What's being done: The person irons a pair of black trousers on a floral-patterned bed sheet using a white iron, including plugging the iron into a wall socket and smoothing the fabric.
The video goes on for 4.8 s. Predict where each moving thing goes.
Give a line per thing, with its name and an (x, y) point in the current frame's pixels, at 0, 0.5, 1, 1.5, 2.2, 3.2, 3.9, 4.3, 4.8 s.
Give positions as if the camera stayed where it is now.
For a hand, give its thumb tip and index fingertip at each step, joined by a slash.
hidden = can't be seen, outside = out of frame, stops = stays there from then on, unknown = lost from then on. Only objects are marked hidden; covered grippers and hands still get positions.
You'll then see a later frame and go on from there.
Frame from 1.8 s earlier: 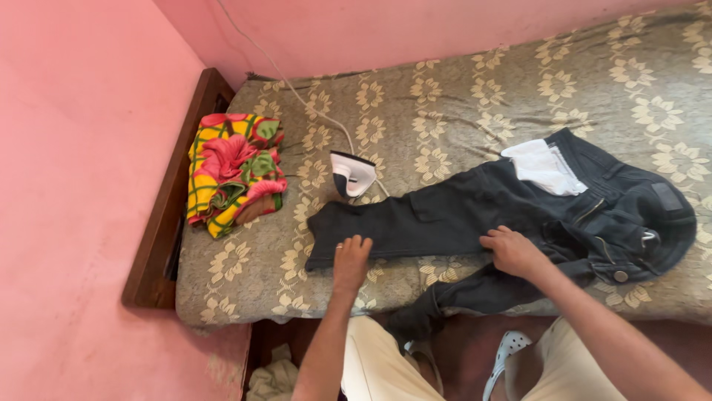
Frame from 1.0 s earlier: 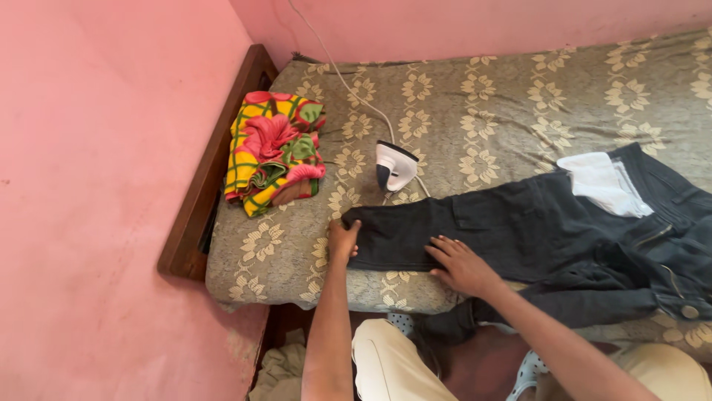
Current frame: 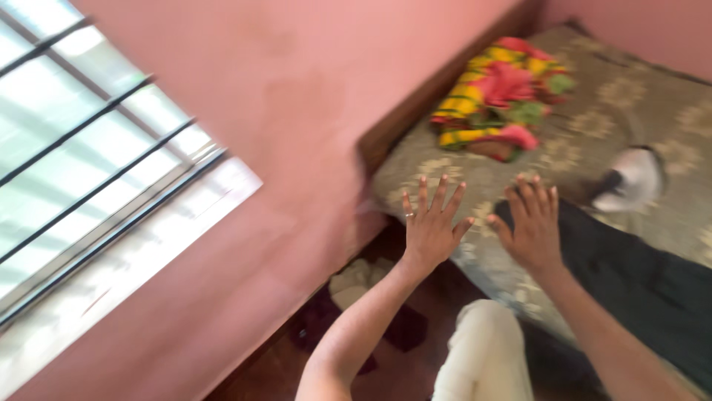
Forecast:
frosted sliding window pane: (61, 145) (61, 145) (61, 145) (61, 145) (13, 134) outside outside outside outside
left hand: (471, 220)/(461, 183) (290, 209)/(260, 178) (205, 187)/(164, 159) (174, 154)/(168, 126) (159, 110)/(160, 64) (178, 91)/(179, 50) (171, 89)/(158, 89) (165, 108)/(147, 104) (181, 98)/(181, 105)
right hand: (489, 219)/(507, 189) (295, 205)/(301, 165) (217, 183)/(211, 140) (207, 159)/(183, 124) (196, 110)/(158, 93) (202, 110)/(164, 80) (209, 119)/(179, 92) (211, 120)/(175, 85) (216, 118)/(182, 90)

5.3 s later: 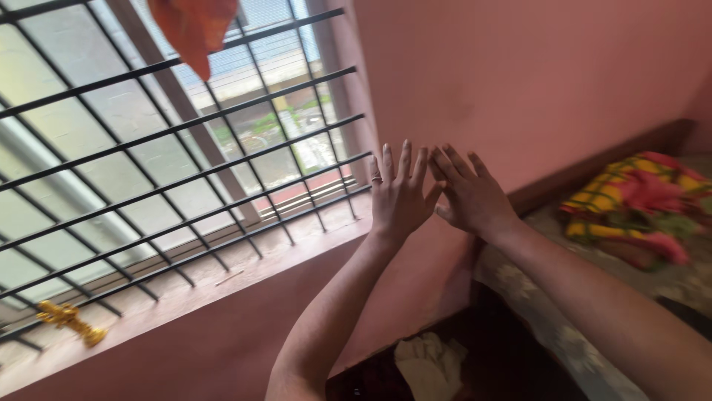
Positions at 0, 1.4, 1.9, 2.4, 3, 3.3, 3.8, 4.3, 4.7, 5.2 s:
left hand: (441, 184)/(421, 148) outside (691, 376)/(685, 326) (654, 330)/(649, 295) (622, 310)/(617, 286) (614, 315)/(613, 288) outside/(705, 298) (644, 288)/(647, 291) (680, 365)/(676, 309) (662, 336)/(649, 305)
right hand: (437, 205)/(432, 157) outside outside outside outside outside outside outside outside outside

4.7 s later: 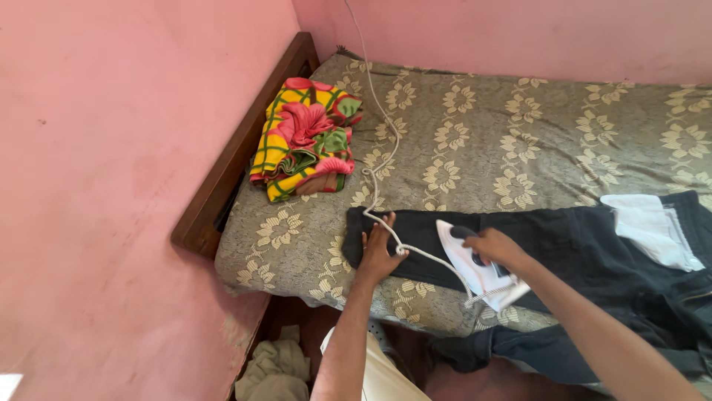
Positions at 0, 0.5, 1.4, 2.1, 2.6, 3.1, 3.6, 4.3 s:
white electric iron: (478, 265) (458, 256) (503, 293) (482, 268) (405, 246) (398, 244) (405, 249) (394, 239)
left hand: (409, 255)/(388, 211) (393, 237)/(376, 216) (446, 253)/(419, 218) (411, 244)/(395, 226) (345, 242)/(333, 234) (336, 243)/(335, 237) (334, 242)/(335, 240) (335, 246)/(332, 243)
right hand: (466, 243)/(477, 254) (449, 243)/(461, 231) (493, 270)/(506, 261) (467, 255)/(472, 235) (389, 240)/(391, 226) (384, 239)/(386, 224) (388, 245)/(385, 227) (376, 226)/(383, 215)

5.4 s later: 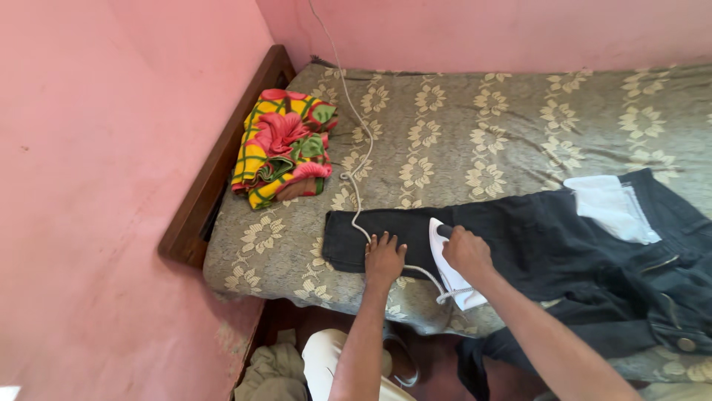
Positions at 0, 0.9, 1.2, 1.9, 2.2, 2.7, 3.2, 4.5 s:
white electric iron: (456, 265) (441, 248) (450, 240) (432, 234) (424, 227) (424, 231) (422, 231) (419, 222)
left hand: (404, 245)/(396, 236) (402, 227)/(398, 212) (409, 223)/(399, 204) (393, 228)/(390, 205) (382, 248)/(392, 224) (383, 247)/(395, 220) (380, 246)/(395, 218) (379, 242)/(399, 215)
right hand: (445, 242)/(458, 240) (431, 227)/(444, 222) (436, 228)/(449, 227) (421, 223)/(435, 222) (416, 218)/(428, 224) (418, 222)/(429, 230) (417, 223)/(429, 231) (412, 218)/(428, 224)

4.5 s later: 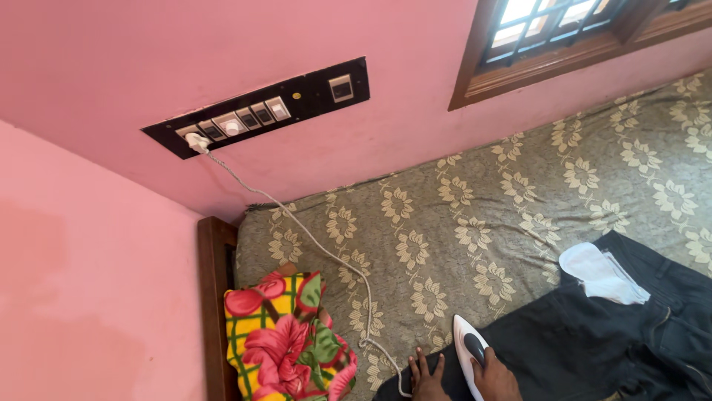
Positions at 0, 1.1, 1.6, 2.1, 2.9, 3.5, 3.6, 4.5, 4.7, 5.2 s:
white electric iron: (475, 354) (471, 348) (471, 348) (471, 347) (488, 362) (599, 372) (603, 364) (557, 380) (551, 383) (547, 388)
left hand: (452, 397)/(446, 347) (441, 369)/(443, 342) (435, 366)/(436, 336) (437, 371)/(437, 338) (452, 378)/(443, 350) (485, 357)/(466, 331) (460, 339)/(440, 319) (485, 344)/(473, 325) (534, 373)/(530, 368) (546, 396)/(534, 379)
right hand: (468, 355)/(483, 351) (461, 348)/(478, 337) unknown

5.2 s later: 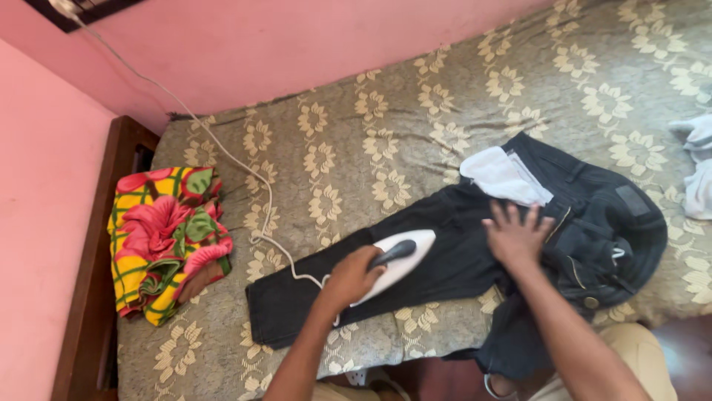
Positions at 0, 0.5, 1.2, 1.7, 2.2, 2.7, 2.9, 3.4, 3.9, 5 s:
white electric iron: (388, 264) (422, 274) (464, 263) (511, 228) (518, 220) (484, 233) (491, 226) (501, 217) (508, 228) (403, 252)
black trousers: (484, 239) (484, 239) (484, 239) (508, 253) (508, 248) (514, 243) (511, 239) (521, 241) (499, 243) (494, 238)
left hand: (383, 269)/(379, 256) (420, 269)/(417, 256) (469, 268)/(460, 262) (522, 223)/(510, 217) (536, 217)/(523, 211) (493, 234)/(481, 229) (504, 222)/(492, 220) (512, 203)/(500, 199) (519, 220)/(509, 213) (409, 249)/(399, 245)
right hand: (486, 221)/(495, 197) (522, 222)/(534, 213) (536, 194)/(570, 175) (566, 174)/(584, 179) (579, 181)/(587, 181) (535, 190)/(552, 164) (543, 175)/(546, 175) (568, 160)/(568, 158) (569, 180)/(564, 180) (481, 219)/(475, 200)

